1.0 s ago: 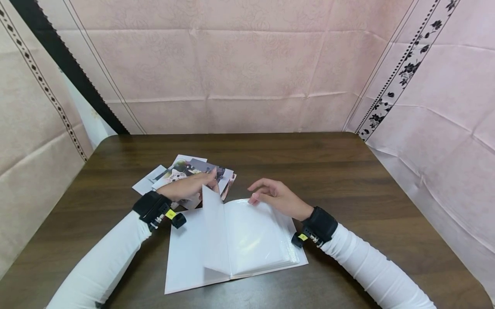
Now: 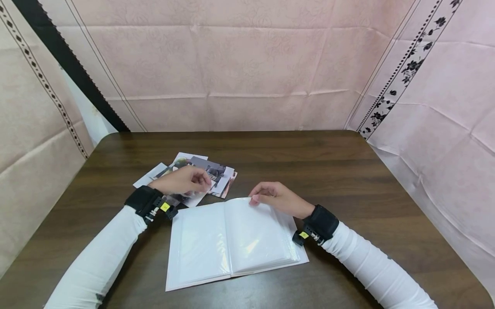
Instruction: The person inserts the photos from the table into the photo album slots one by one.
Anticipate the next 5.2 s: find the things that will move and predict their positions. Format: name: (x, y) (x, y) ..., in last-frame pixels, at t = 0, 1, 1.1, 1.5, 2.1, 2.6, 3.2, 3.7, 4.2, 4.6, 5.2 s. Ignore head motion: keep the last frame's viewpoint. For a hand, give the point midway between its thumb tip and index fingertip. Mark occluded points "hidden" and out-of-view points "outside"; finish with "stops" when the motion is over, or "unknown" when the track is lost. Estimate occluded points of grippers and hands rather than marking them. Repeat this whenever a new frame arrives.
pink-white kitten photo: (188, 186) (187, 183) (187, 183) (186, 183) (190, 171) (211, 184) (210, 186) (218, 177) (222, 163) (224, 161) (225, 158)
left hand: (206, 188) (171, 178) (171, 178) (171, 170) (182, 147) (210, 159) (217, 165) (209, 161) (204, 184) (206, 203) (208, 205)
right hand: (250, 199) (249, 200) (250, 201) (249, 201) (249, 201) (247, 198) (236, 188) (241, 187) (244, 182) (245, 179) (246, 175)

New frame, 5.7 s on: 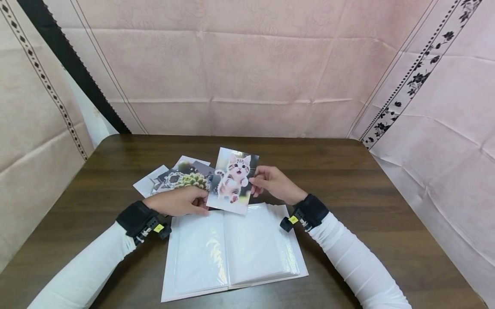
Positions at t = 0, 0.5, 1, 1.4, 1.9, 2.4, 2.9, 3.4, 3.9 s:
pink-white kitten photo: (233, 180) (233, 181) (232, 182) (232, 182) (232, 182) (232, 182) (231, 181) (222, 174) (214, 174)
left hand: (205, 213) (200, 213) (201, 213) (202, 215) (204, 214) (200, 214) (192, 215) (187, 215) (185, 213)
right hand: (248, 183) (248, 184) (248, 184) (248, 184) (248, 184) (247, 184) (246, 183) (237, 178) (229, 177)

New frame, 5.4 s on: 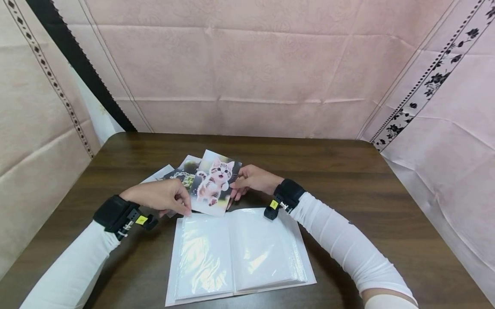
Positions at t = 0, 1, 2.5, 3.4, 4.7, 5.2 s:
pink-white kitten photo: (214, 183) (216, 185) (215, 186) (211, 191) (209, 201) (208, 206)
left hand: (189, 215) (187, 217) (186, 214) (180, 210) (186, 211) (187, 211)
right hand: (229, 186) (232, 190) (233, 193) (224, 183) (215, 176) (213, 180)

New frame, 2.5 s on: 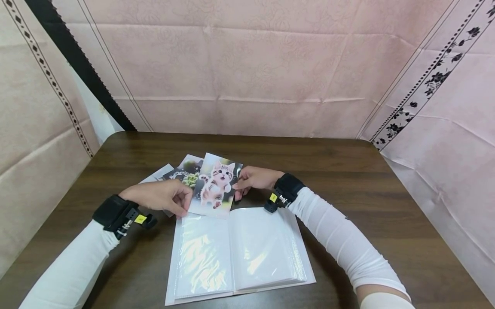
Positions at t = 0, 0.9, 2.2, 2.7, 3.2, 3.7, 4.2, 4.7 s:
pink-white kitten photo: (215, 185) (211, 191) (209, 200) (207, 206) (207, 210) (207, 212) (206, 215) (205, 218)
left hand: (185, 214) (180, 209) (186, 210) (187, 210) (196, 201) stops
right hand: (232, 192) (224, 182) (215, 175) (213, 179) (213, 183) (216, 185) (218, 191) (219, 194)

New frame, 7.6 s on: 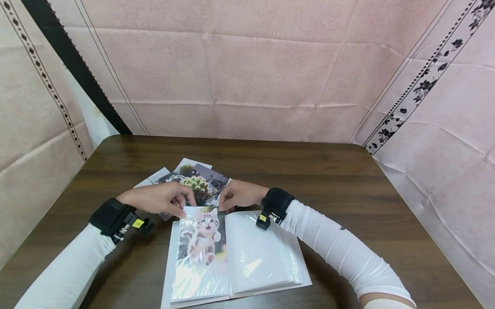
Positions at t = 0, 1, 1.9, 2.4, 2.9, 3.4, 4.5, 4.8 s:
pink-white kitten photo: (202, 240) (201, 247) (200, 252) (199, 255) stops
left hand: (189, 213) (189, 215) (188, 217) (189, 217) (189, 218) (188, 216) (167, 180) (167, 180)
right hand: (218, 210) (219, 212) (220, 214) (221, 213) (236, 213) (242, 214) stops

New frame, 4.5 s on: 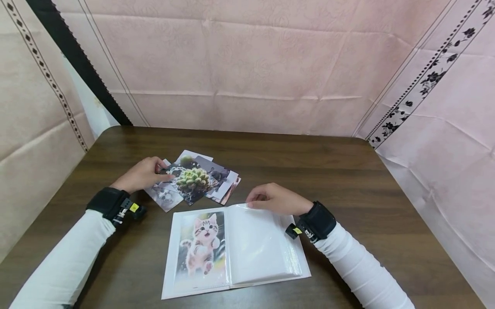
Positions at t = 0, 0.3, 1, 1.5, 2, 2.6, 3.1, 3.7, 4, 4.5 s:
green cactus photo: (191, 180) (191, 180) (190, 178) (189, 170) (197, 166) (219, 169) (224, 167) (227, 169) stops
left hand: (168, 173) (168, 173) (171, 174) (167, 166) (175, 161) (196, 166) (204, 167) (202, 165) (204, 167) (206, 172)

